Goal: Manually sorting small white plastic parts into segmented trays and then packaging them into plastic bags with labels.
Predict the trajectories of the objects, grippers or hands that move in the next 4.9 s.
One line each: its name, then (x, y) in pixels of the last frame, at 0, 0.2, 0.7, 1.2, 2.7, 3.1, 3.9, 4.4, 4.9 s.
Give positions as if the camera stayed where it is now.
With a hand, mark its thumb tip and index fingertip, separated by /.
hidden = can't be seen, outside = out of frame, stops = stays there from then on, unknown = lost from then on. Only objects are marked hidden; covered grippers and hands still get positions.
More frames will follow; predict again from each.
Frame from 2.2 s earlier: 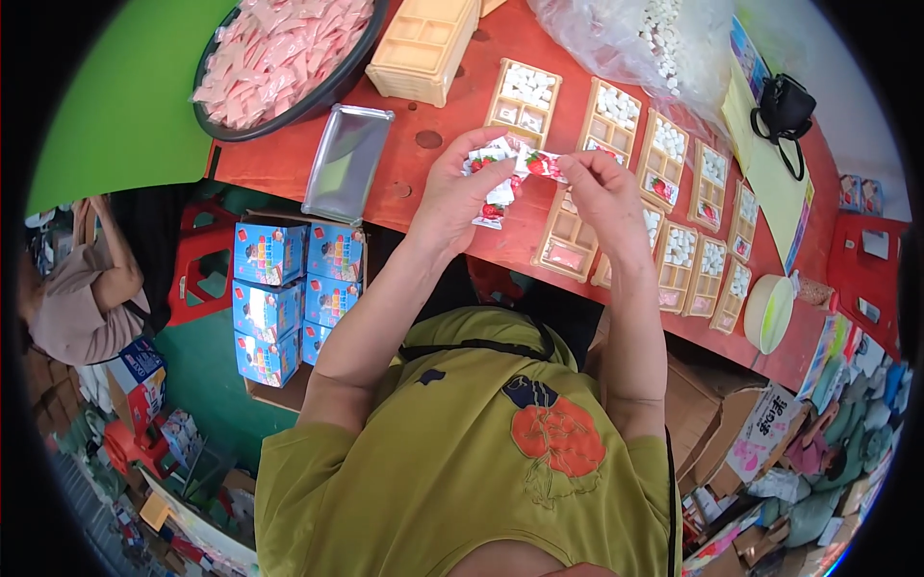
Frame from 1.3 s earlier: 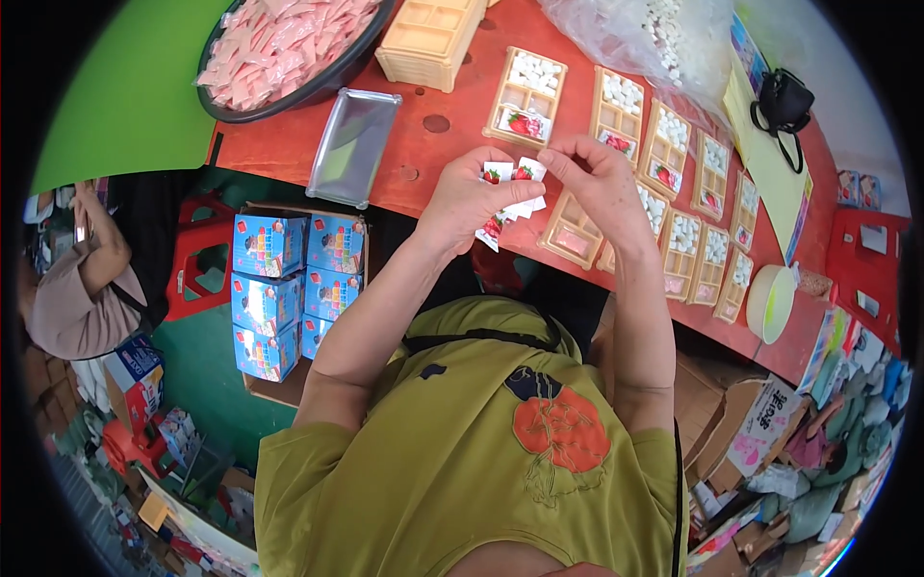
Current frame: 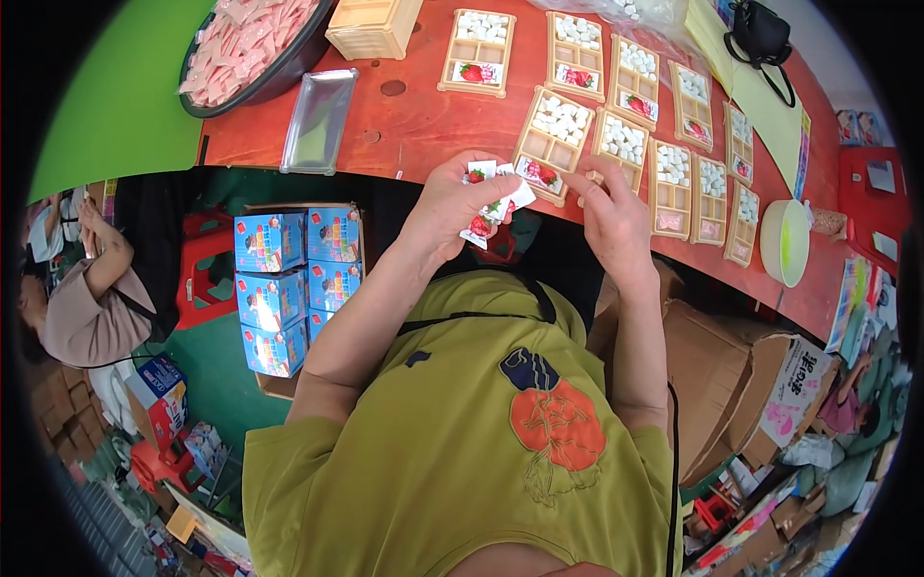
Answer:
bunch of strawberry sachets: (494, 199) (496, 195) (537, 222) (539, 209) (614, 247) (623, 254) (625, 246) (626, 263) (651, 275)
strawberry sachet: hidden hidden (564, 183) (614, 197) hidden (613, 194) stops
strawberry sachet: hidden hidden hidden hidden hidden hidden hidden (664, 232) (696, 239)
left hand: (517, 177)/(504, 166) (514, 171)/(508, 162) (567, 194)/(561, 169) (568, 186)/(561, 170) (649, 236)/(647, 222) (656, 247)/(655, 229) (651, 169)/(660, 208) (667, 235)/(664, 237) (685, 247)/(692, 239)
right hand: (584, 196)/(567, 180) (568, 200)/(546, 183) (580, 180)/(574, 177) (627, 201)/(629, 192) (681, 233)/(682, 231) (692, 242)/(694, 239) (674, 234)/(670, 221) (681, 238)/(679, 234) (713, 245)/(708, 239)

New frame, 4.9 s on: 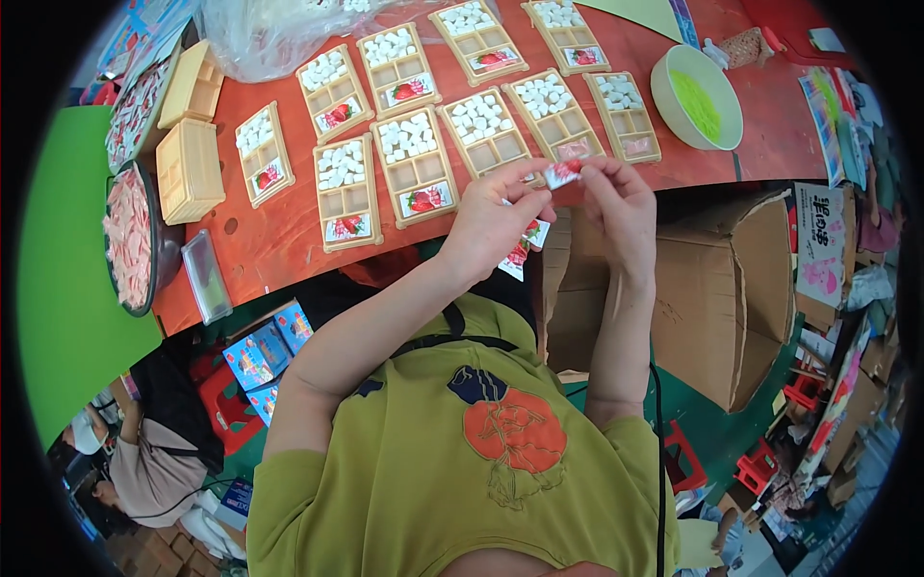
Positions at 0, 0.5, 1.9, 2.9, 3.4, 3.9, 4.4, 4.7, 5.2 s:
bunch of strawberry sachets: (523, 245) (490, 206) (503, 238) (375, 182) (142, 130) hidden hidden hidden hidden
strawberry sachet: (564, 172) (571, 152) stops
stack of clear plastic lids: (206, 277) (206, 277) (206, 277) (206, 277) (206, 277) (212, 287) (218, 298) (203, 307) (240, 279)
left hand: (544, 193)/(556, 176) (497, 147)/(511, 148) (528, 170)/(538, 176) (344, 159)/(372, 154) (127, 131)/(132, 126) (202, 233)/(202, 226) (248, 317)/(219, 299) (224, 309)/(171, 298) (245, 279)/(262, 231)
right hand: (587, 166)/(581, 162) (587, 159)/(581, 141) (647, 138)/(650, 128) (371, 190)/(368, 173) (353, 150)/(344, 129) (346, 239)/(345, 234) (254, 270)/(244, 269) (259, 296)/(257, 293) (280, 277)/(282, 280)

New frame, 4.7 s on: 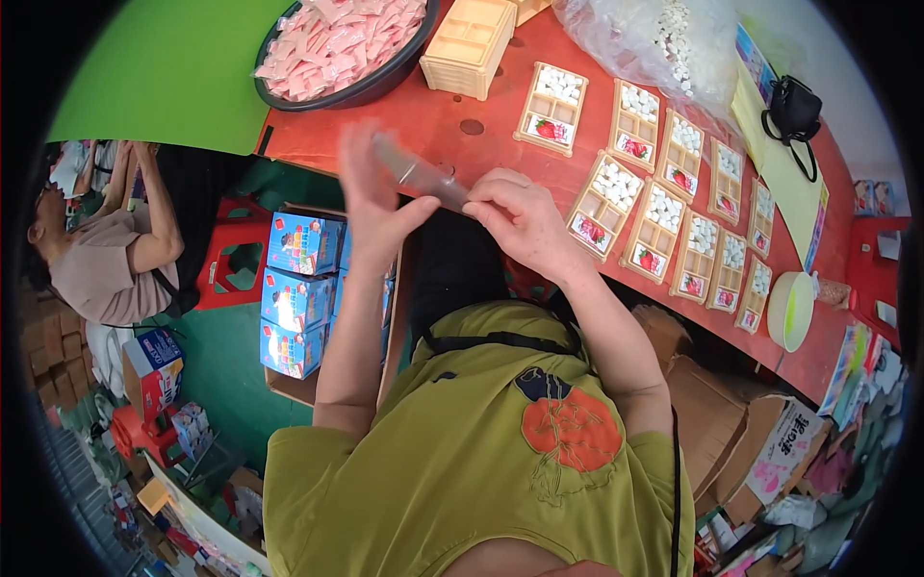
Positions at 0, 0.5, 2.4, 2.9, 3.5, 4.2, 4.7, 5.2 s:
stack of clear plastic lids: (419, 173) (511, 194) (551, 133) (512, 131) (492, 135) (571, 163) (589, 120) (603, 102)
beige segmented tray: (552, 108) (552, 108) (552, 108) (539, 104) (529, 121) stops
clear plastic lid: hidden hidden (564, 112) (537, 108) (527, 122) stops
left hand: (439, 195)/(364, 126) (517, 199)/(533, 170) (574, 150)/(549, 120) (532, 128)/(534, 124) (498, 119)/(517, 129) (559, 152)/(585, 161) (616, 114)/(605, 119) (634, 94)/(610, 101)
right hand: (470, 214)/(473, 210) (524, 222)/(516, 224) (577, 121)/(585, 117) (553, 105)/(554, 75) (540, 102)/(543, 85) (571, 207)/(562, 210) (656, 164)/(655, 163) (665, 147)/(654, 137)

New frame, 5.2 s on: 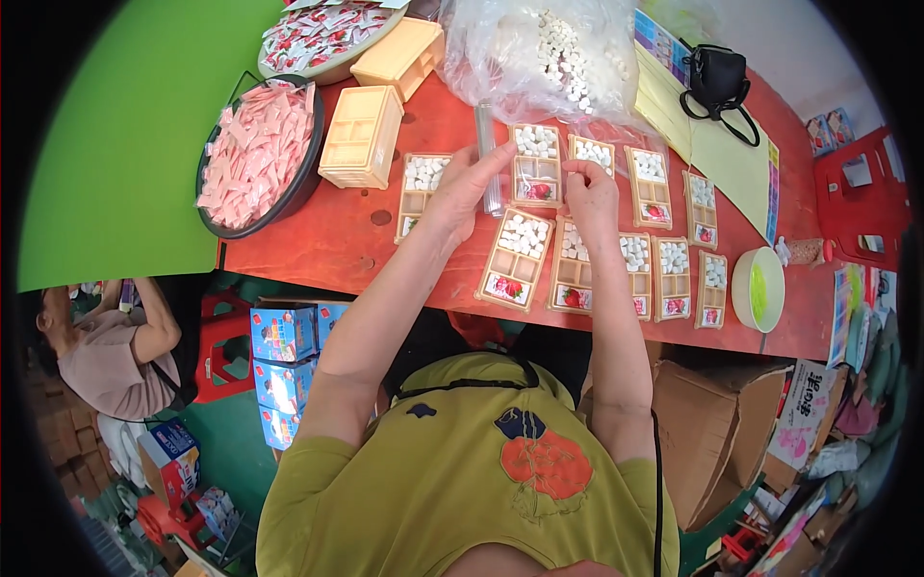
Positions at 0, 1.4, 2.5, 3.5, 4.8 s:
stack of clear plastic lids: (488, 159) (453, 249) (434, 230) (475, 258) (494, 268)
beige segmented tray: (536, 164) (496, 171) (488, 162) (496, 157) (496, 157)
clear plastic lid: (537, 164) (497, 171) (489, 161) (496, 157) (496, 157)
left hand: (513, 141)/(504, 148) (470, 232)/(480, 239) (421, 208)/(460, 208) (463, 259)/(505, 244) (522, 265)/(517, 253)
right hand: (574, 174)/(563, 166) (489, 151)/(500, 128) (480, 142)/(491, 135) (480, 300)/(471, 304) (543, 295)/(541, 295)

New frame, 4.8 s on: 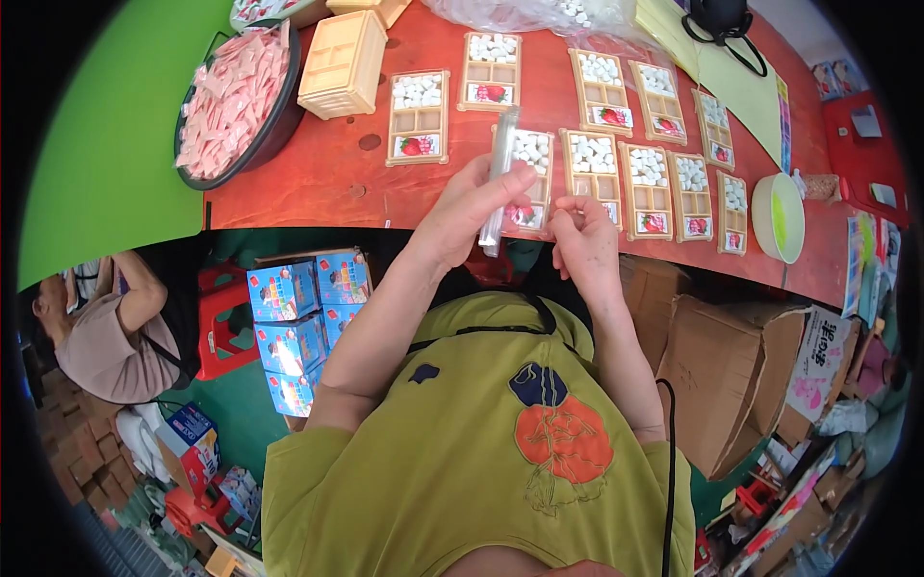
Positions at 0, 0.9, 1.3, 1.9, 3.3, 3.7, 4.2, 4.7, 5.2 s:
strawberry sachet: (596, 214) (596, 214) (596, 214) (596, 214) hidden (561, 218) (564, 216) (566, 214) (569, 211)
stack of clear plastic lids: (500, 180) (413, 198) (434, 175) (518, 176) (592, 197) (552, 188) (570, 183) (627, 200) (632, 204)
beige segmented tray: (525, 182) (476, 175) (483, 168) stops
beige segmented tray: (593, 176) (593, 176) (593, 176) (593, 176) (588, 174) (565, 180) stops
clear plastic lid: (527, 182) (476, 175) (483, 168) stops
clear plastic lid: hidden hidden hidden hidden (587, 174) (564, 180) stops
left hand: (530, 170)/(523, 167) (433, 177)/(432, 171) (410, 148)/(468, 155) (511, 157)/(554, 175) (622, 206)/(596, 174) (590, 192)/(564, 171) (599, 174)/(589, 174) (652, 196)/(643, 204) (667, 199)/(639, 188)
right hand: (556, 212)/(554, 213) (476, 157)/(474, 122) (494, 172)/(486, 154) (526, 221)/(514, 224) (613, 207)/(622, 206) (584, 206)/(593, 211) (563, 233)/(552, 225) (630, 228)/(616, 231) (677, 208)/(679, 209)

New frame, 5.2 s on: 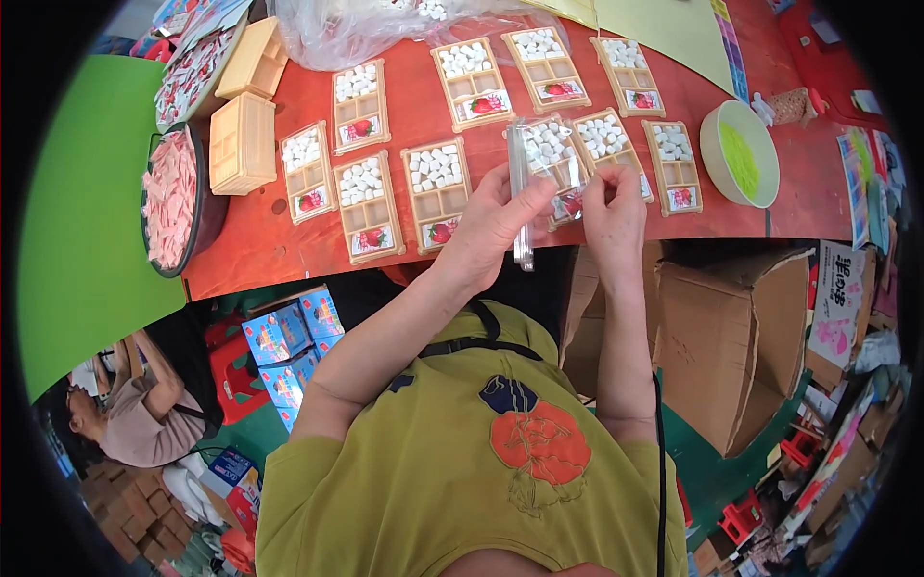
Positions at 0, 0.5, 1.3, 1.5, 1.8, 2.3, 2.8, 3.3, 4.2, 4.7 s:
stack of clear plastic lids: (520, 195) (525, 192) (498, 189) (487, 196) (498, 205) (505, 222) (483, 189) (523, 200) (584, 183) (572, 178)
beige segmented tray: (556, 170) (552, 164) (533, 164) (526, 170) (529, 185) (518, 177) (522, 164) stops
clear plastic lid: (556, 173) (553, 162) (534, 162) (526, 168) (528, 183) (518, 176) (522, 164) stops
pale bowl of green pieces: (739, 154) (739, 154) (739, 154) (739, 154) (739, 154) (739, 154) (739, 154) (776, 171) (805, 200) (805, 200)
left hand: (547, 179)/(536, 172) (550, 183)/(543, 164) (524, 180)/(523, 168) (516, 192)/(506, 172) (527, 206)/(504, 176) (531, 216)/(519, 201) (508, 169)/(505, 166) (554, 186)/(543, 181) (592, 158)/(604, 171) (580, 162)/(599, 173)
right hand: (592, 179)/(597, 179) (587, 179)/(586, 165) (537, 166)/(544, 118) (533, 168)/(546, 125) (546, 172)/(559, 137) (533, 176)/(531, 142) (599, 150)/(601, 128) (741, 180)/(747, 185) (587, 228)/(581, 223) (584, 219)/(570, 218)

